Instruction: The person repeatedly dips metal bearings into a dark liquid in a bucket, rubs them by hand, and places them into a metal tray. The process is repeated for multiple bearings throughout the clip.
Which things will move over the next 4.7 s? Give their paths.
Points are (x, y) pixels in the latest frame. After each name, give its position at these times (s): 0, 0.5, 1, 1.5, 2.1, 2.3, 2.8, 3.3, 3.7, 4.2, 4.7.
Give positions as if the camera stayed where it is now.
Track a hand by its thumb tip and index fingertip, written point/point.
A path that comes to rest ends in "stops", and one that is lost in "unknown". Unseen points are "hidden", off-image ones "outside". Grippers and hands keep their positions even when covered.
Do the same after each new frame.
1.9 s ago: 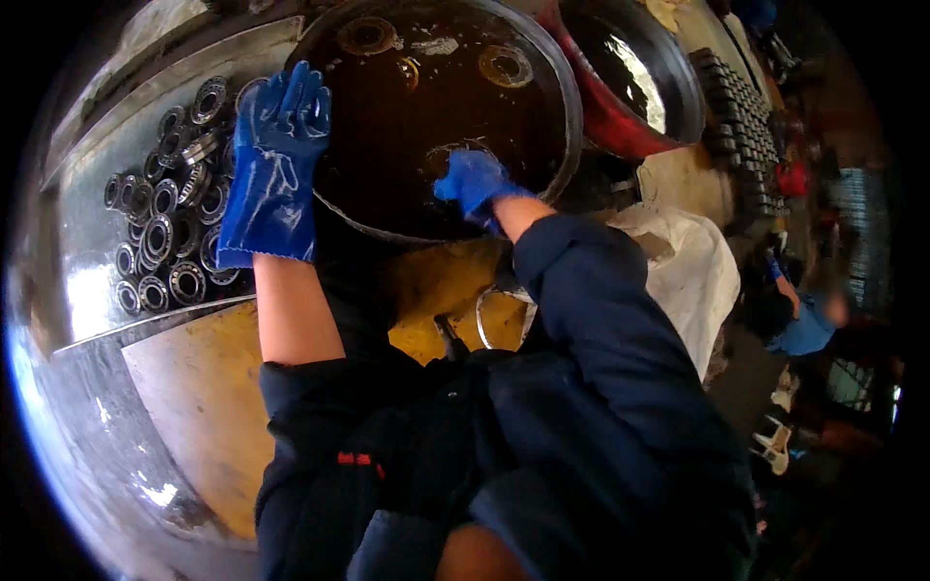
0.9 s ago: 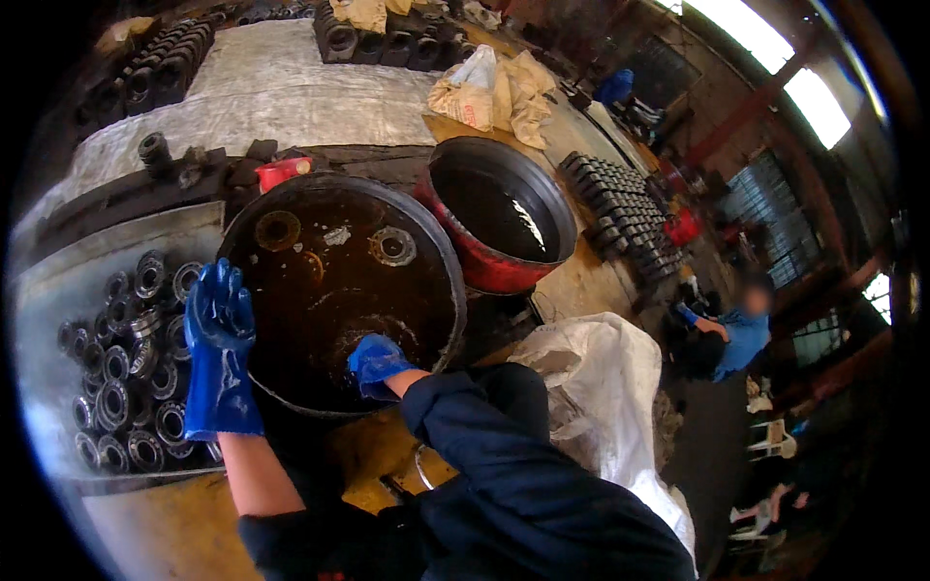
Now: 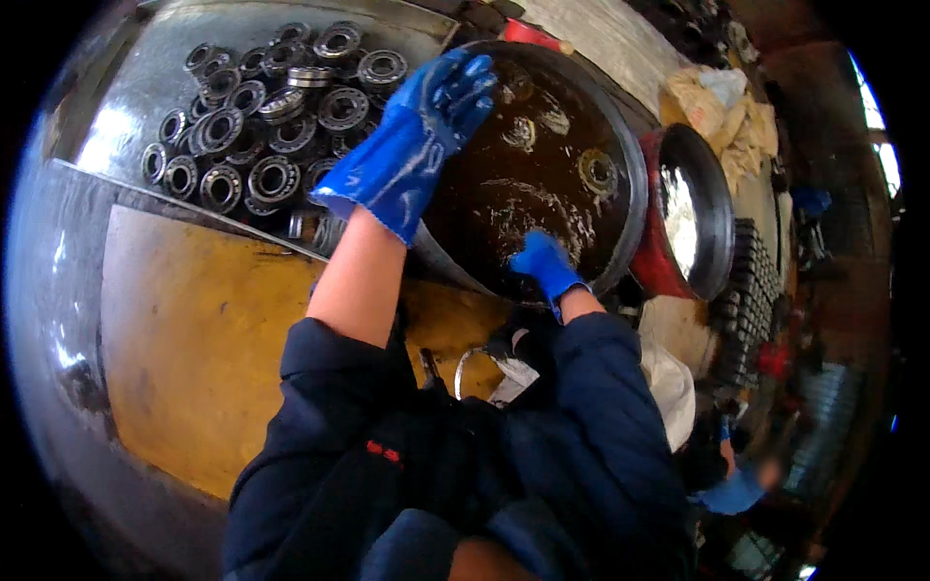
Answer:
left hand: (441, 61)/(461, 54) (464, 62)/(485, 56) (445, 58)/(466, 55) (430, 63)/(454, 53) (433, 66)/(455, 55) (443, 75)/(465, 66) (441, 66)/(459, 62) (443, 73)/(460, 69) (427, 62)/(446, 57) (435, 64)/(462, 55) (438, 66)/(467, 56)
right hand: (521, 264)/(526, 252) (530, 266)/(535, 252) (515, 264)/(525, 251) (513, 255)/(518, 245) (519, 251)/(527, 248) (521, 260)/(519, 254) (501, 255)/(504, 243) (509, 268)/(513, 265) (504, 253)/(508, 246) (518, 249)/(526, 244) (522, 248)/(528, 241)

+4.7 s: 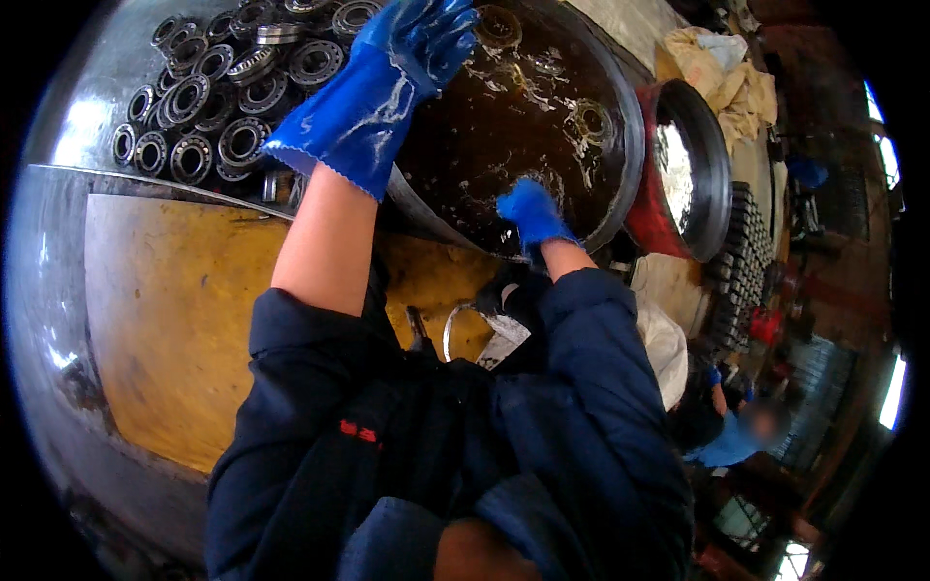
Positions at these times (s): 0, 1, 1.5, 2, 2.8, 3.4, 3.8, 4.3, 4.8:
left hand: (404, 7)/outside outside outside outside outside outside outside outside outside
right hand: (505, 199)/(512, 191) (506, 202)/(511, 190) (505, 205)/(513, 198) (504, 202)/(510, 193) (505, 218)/(509, 198) (507, 211)/(511, 197) (494, 212)/(498, 198) (494, 203)/(499, 194) (501, 202)/(501, 190)

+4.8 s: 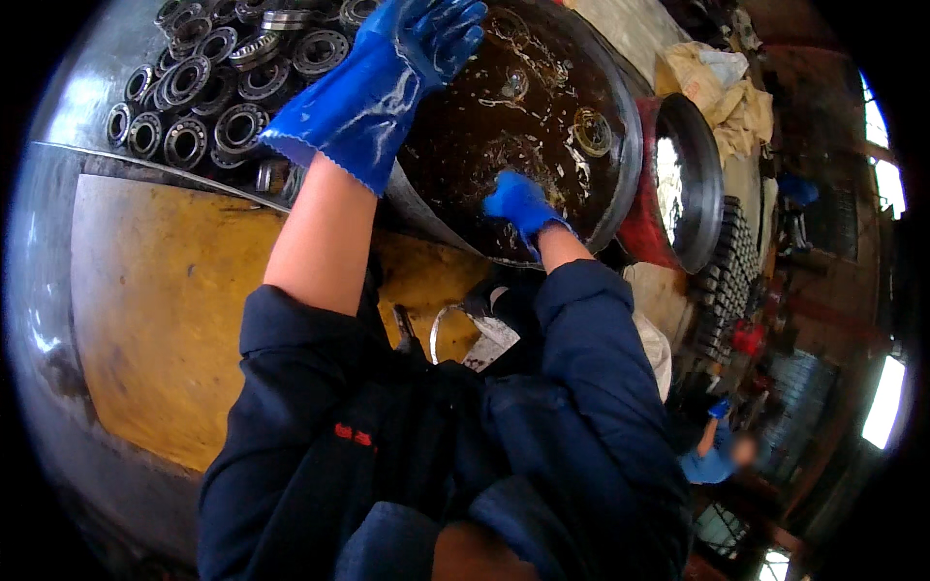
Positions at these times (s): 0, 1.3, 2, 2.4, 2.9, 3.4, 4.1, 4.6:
steel roller bearing: hidden hidden hidden hidden hidden hidden (502, 177) (555, 183)
left hand: outside outside outside outside outside outside (462, 22)/(488, 18) (460, 88)/(472, 87)
right hand: (493, 205)/(493, 193) (488, 212)/(482, 196) (476, 198)/(479, 187) (475, 201)/(478, 190) (473, 200)/(477, 188) (471, 196)/(477, 187) (522, 190)/(529, 180) (578, 197)/(564, 188)

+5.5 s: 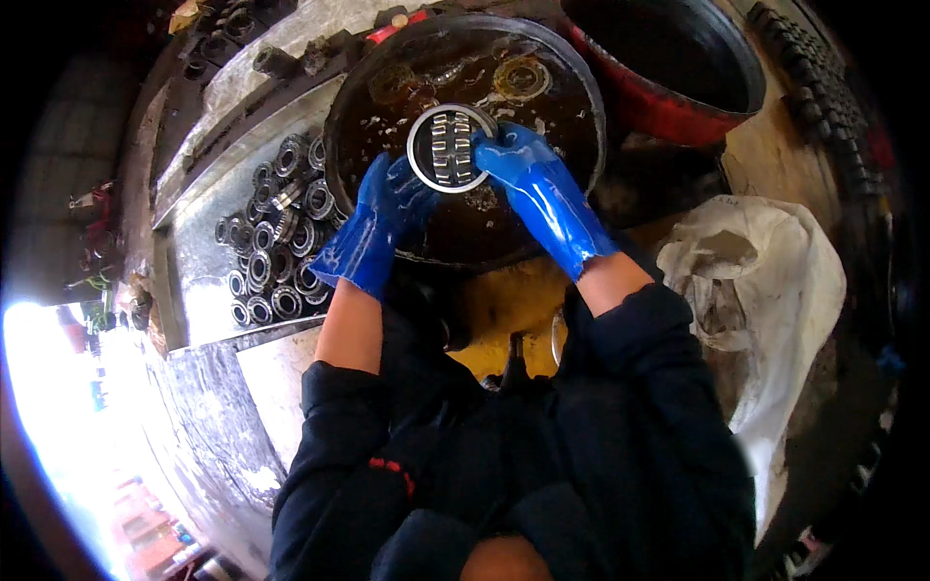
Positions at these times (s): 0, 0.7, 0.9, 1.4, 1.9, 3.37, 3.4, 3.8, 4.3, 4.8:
steel roller bearing: (452, 148) (429, 176) (427, 174) (429, 170) (451, 169) (491, 159) (493, 158) (488, 158) (474, 167) (478, 179)
left hand: (384, 155)/(415, 158) (384, 152)/(408, 143) (385, 153)/(407, 142) (382, 157)/(397, 145) (415, 164)/(412, 149) (421, 149)/(443, 144) (421, 150)/(444, 146) (419, 152)/(441, 142) (437, 164)/(454, 163) (439, 180)/(460, 173)
right hand: (479, 141)/(470, 136) (442, 162)/(440, 151) (445, 142)/(438, 146) (443, 141)/(450, 133) (436, 143)/(447, 135) (493, 136)/(463, 139) (495, 135)/(464, 139) (475, 142)/(454, 143) (478, 130)/(480, 140) (473, 145)/(478, 157)

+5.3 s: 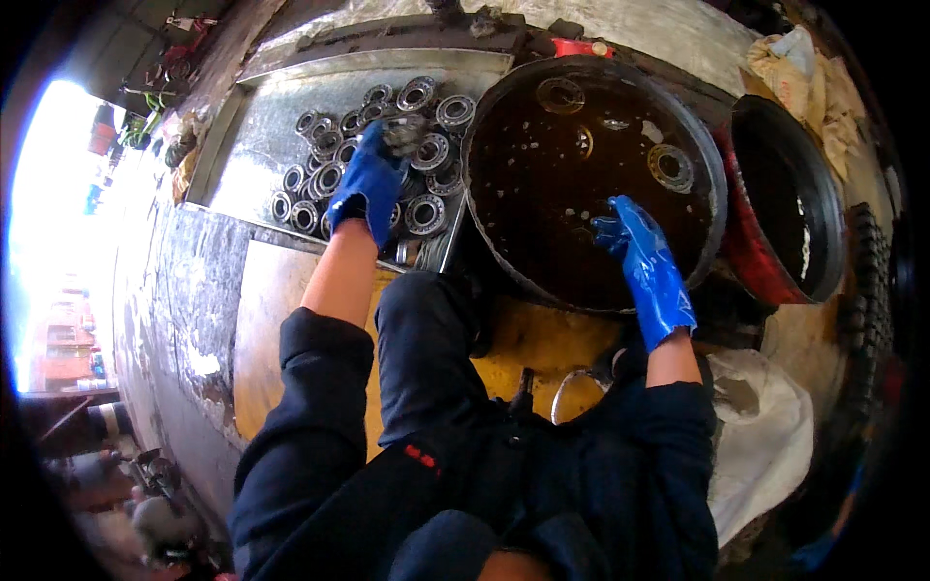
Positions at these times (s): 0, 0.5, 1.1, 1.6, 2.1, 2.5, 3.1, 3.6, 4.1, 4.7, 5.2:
steel roller bearing: (400, 138) (346, 190) stops
steel roller bearing: (580, 142) (580, 142) (580, 142) (580, 142) (609, 140) (608, 194) (600, 243) (596, 246) (591, 250) (600, 250) (615, 240)
left hand: (396, 160)/(394, 128) (474, 134)/(477, 122) (463, 113)/(478, 100) (451, 105)/(472, 102) (456, 106)/(478, 100) (450, 99)/(474, 88) (445, 94)/(469, 83) (440, 106)/(469, 86) (443, 104)/(466, 94) (456, 106)/(477, 95) (437, 96)/(456, 81)
right hand: (623, 198)/(615, 201) (611, 219)/(609, 211) (625, 227)/(655, 219) (575, 147)/(594, 155) (584, 165)/(591, 156) (600, 191)/(616, 182) (592, 265)/(607, 252) (580, 277)/(593, 268) (568, 268)/(580, 257) (583, 270)/(597, 258) (598, 272)/(605, 262)

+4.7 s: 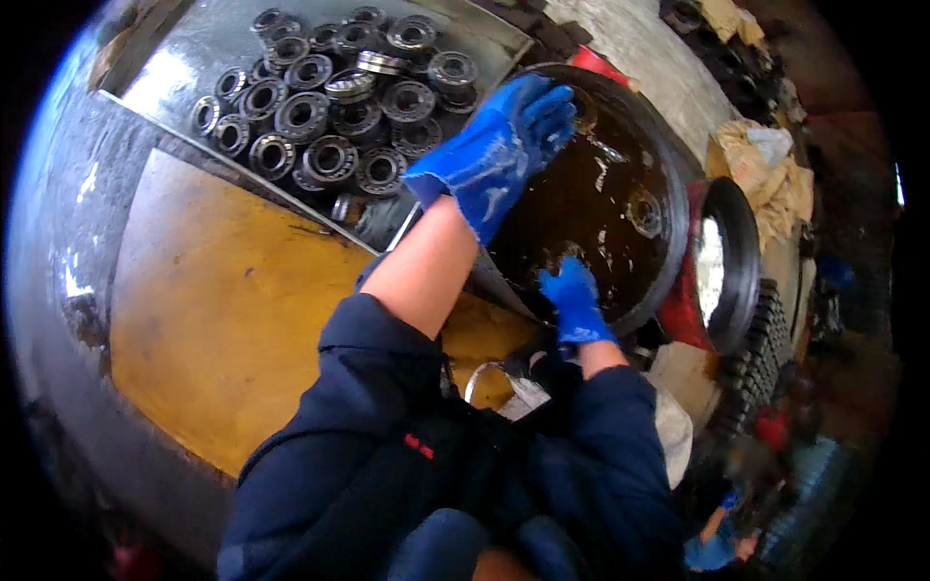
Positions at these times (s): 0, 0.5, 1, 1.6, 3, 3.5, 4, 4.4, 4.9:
left hand: (531, 82)/(551, 82) (517, 61)/(549, 60) (510, 66)/(537, 65) (540, 70)/(567, 69) (520, 64)/(548, 65) (525, 66)/(550, 69) (522, 64)/(544, 66) (526, 67)/(553, 63) (524, 67)/(558, 63)
right hand: (543, 277)/(557, 268) (557, 283)/(563, 273) (556, 284)/(568, 271) (567, 276)/(572, 273) (561, 280)/(564, 269) (562, 274)/(565, 265) (562, 275)/(566, 263) stops

